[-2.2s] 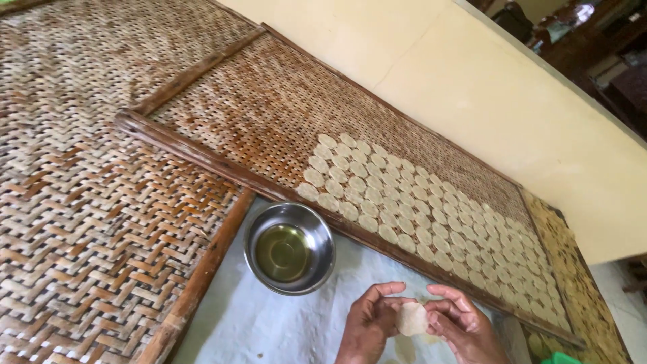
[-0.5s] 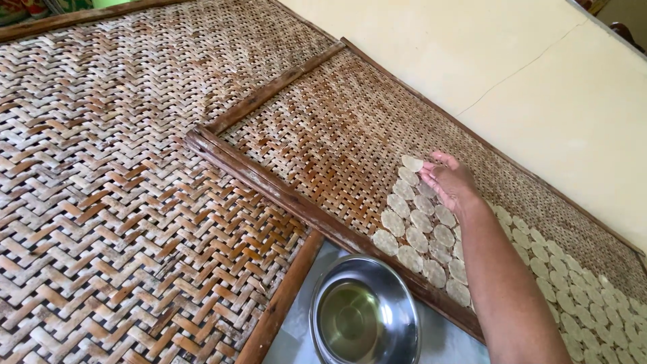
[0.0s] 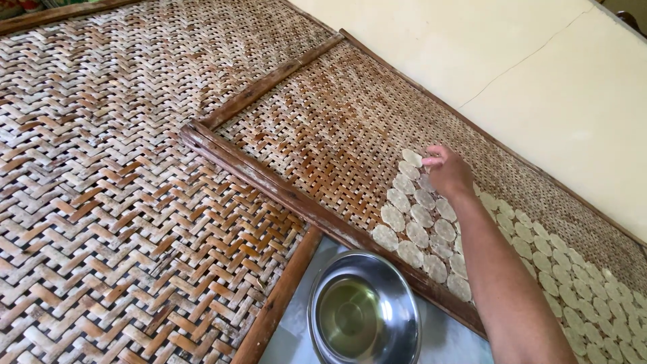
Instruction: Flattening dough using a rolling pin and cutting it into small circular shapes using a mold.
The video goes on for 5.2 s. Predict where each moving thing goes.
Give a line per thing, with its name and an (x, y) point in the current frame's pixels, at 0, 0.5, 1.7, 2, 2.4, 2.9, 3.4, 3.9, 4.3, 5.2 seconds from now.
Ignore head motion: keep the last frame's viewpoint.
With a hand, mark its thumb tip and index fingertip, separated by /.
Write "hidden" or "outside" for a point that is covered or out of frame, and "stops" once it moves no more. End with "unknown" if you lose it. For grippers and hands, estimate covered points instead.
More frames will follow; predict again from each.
thin round dough disc: hidden hidden outside outside outside outside (354, 218) (357, 228) (343, 221) (363, 242)
right hand: (439, 172)/(431, 150) (462, 193)/(448, 169) outside outside outside outside (376, 228)/(374, 207) (379, 231)/(377, 209) (371, 228)/(365, 207) (392, 253)/(385, 229)

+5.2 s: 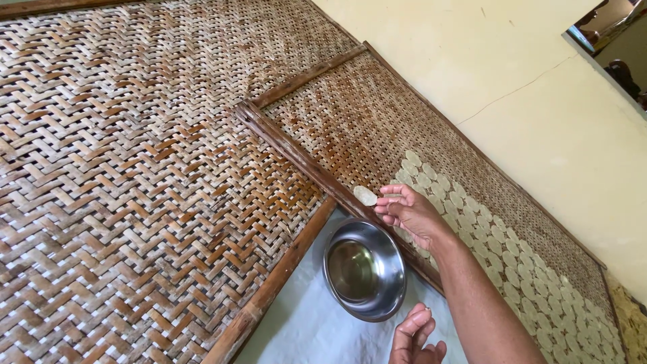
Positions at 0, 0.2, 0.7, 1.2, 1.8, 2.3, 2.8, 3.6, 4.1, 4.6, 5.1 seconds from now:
thin round dough disc: outside outside outside outside outside outside outside (484, 317) (364, 171) (371, 183) (376, 179)
left hand: (420, 335)/(424, 321) (429, 338)/(427, 323) (429, 340)/(429, 324) (423, 338)/(417, 319) (411, 307)/(404, 283) (412, 314)/(406, 285) (413, 313)/(410, 285) (432, 345)/(420, 312) (404, 337)/(403, 323) (421, 346)/(411, 324) (426, 348)/(417, 327)
right hand: (385, 209)/(381, 192) (387, 210)/(381, 195) (390, 210)/(377, 190) (419, 219)/(395, 193) outside outside outside (501, 321)/(497, 306) (379, 173)/(381, 164) (386, 188)/(387, 179) (392, 196)/(387, 181)

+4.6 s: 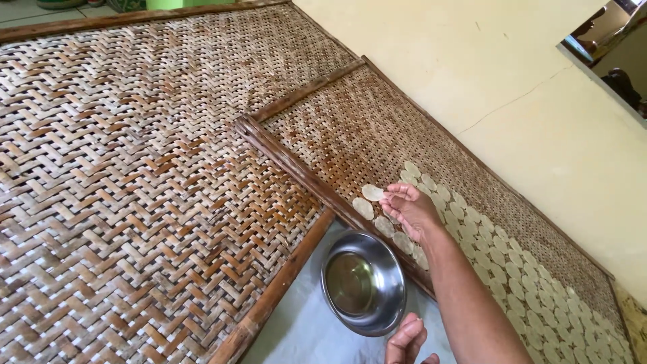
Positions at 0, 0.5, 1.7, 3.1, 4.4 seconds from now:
left hand: (426, 354)/(415, 331) (430, 355)/(421, 334) (418, 340)/(405, 304) (428, 323)/(420, 291) (461, 343)/(474, 349)
right hand: (388, 196)/(388, 188) (393, 204)/(388, 190) (440, 237)/(440, 222) outside outside

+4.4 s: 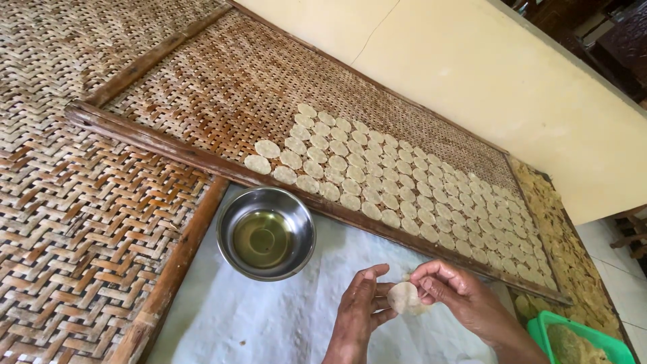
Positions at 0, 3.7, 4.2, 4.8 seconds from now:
thin round dough disc: (403, 297) (265, 130) (275, 131) (275, 131)
right hand: (426, 282)/(414, 282) (282, 128)/(277, 120) (290, 136)/(278, 125) (321, 152)/(304, 134)

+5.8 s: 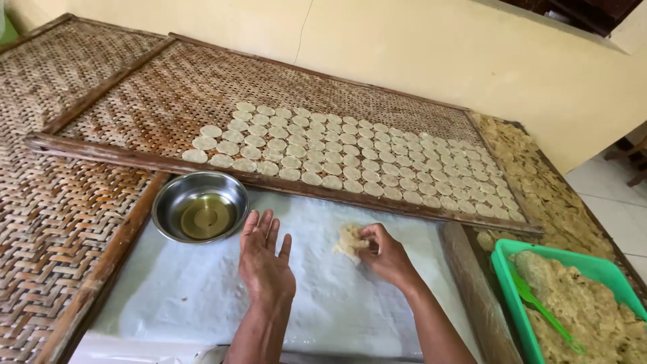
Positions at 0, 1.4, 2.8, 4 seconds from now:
small white round mold: hidden (406, 299) (427, 231) (427, 231)
wooden rolling pin: (473, 293) (473, 293) (364, 261) (356, 245)
left hand: (253, 232)/(253, 213) (259, 216)/(267, 200) (351, 227)/(351, 200) (334, 220)/(333, 188)
right hand: (358, 252)/(363, 233) (410, 311)/(398, 276) (362, 284)/(351, 239) (352, 214)/(350, 189)

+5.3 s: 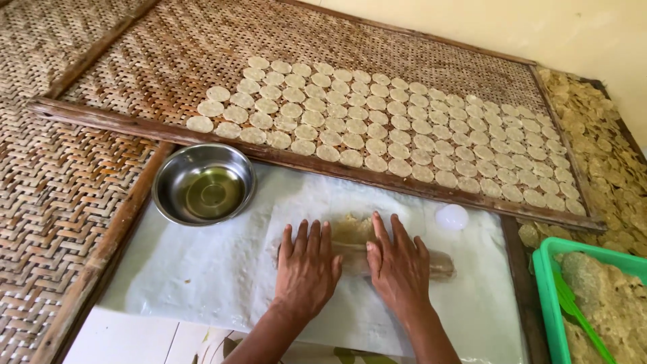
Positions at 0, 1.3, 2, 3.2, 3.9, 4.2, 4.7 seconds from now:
wooden rolling pin: (364, 260) (358, 231) (364, 250) (358, 249) (361, 225) (364, 225) (368, 238)
left hand: (338, 257)/(323, 222) (340, 215)/(331, 178) (334, 234)/(323, 201) (319, 277)/(315, 234) (340, 219)/(322, 192) (343, 225)/(326, 197) (345, 250)/(332, 212)
right hand: (371, 246)/(377, 214) (368, 210)/(360, 185) (378, 233)/(371, 207) (378, 273)/(365, 233) (377, 191)/(367, 186) (386, 193)/(375, 181) (396, 223)/(392, 199)

